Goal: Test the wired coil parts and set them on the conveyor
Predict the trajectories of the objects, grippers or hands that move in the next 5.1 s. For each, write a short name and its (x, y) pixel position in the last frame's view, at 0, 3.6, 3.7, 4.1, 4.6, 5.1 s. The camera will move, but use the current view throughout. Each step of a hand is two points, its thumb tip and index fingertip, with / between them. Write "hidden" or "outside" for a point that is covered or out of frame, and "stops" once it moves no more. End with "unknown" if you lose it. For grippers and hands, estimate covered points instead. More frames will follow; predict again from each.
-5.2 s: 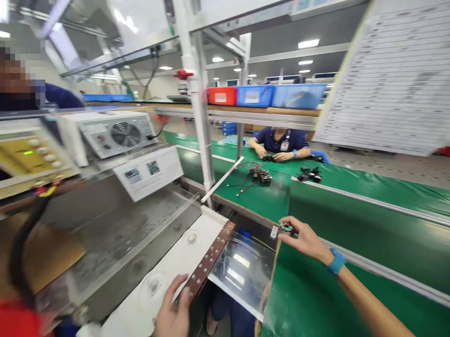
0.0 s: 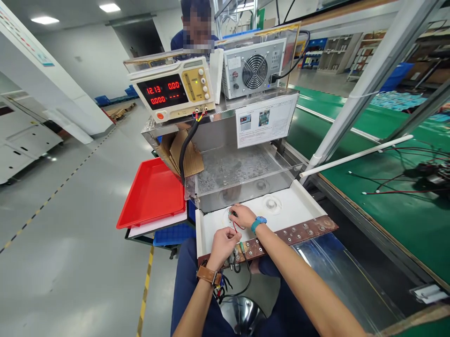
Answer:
coil part with red and black wires: hidden outside outside (255, 213) (231, 205) (234, 215)
left hand: (243, 233)/(239, 239) (282, 236)/(278, 230) (316, 262)/(309, 243) (304, 283)/(313, 291) (316, 246)/(319, 247) (248, 275)/(251, 275)
right hand: (230, 215)/(230, 212) outside (441, 299)/(449, 296) (248, 216)/(251, 211) (228, 216)/(224, 211) (239, 214)/(230, 208)

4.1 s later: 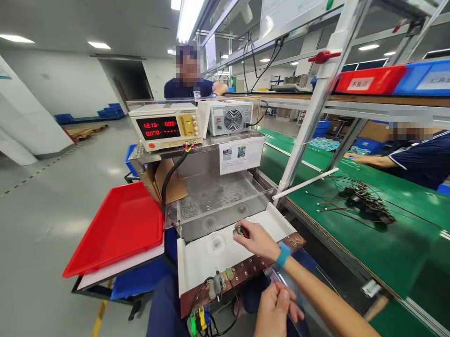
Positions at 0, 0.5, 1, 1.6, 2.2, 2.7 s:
coil part with red and black wires: (240, 231) (217, 229) (219, 239) stops
left hand: (284, 289)/(293, 300) (292, 258)/(294, 260) (237, 296)/(239, 299) (214, 252)/(211, 252) (224, 253)/(222, 252) (229, 258)/(228, 258)
right hand: (234, 235)/(236, 231) (213, 241)/(209, 236) (223, 239)/(214, 233) (218, 246)/(214, 240) stops

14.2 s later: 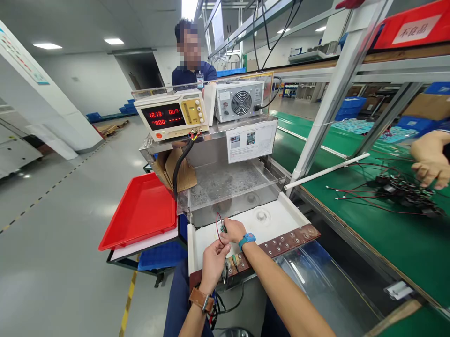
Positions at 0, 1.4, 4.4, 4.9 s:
coil part with red and black wires: hidden hidden outside (228, 229)
right hand: (223, 234)/(225, 225) (223, 234)/(224, 226) outside (225, 214)/(230, 228)

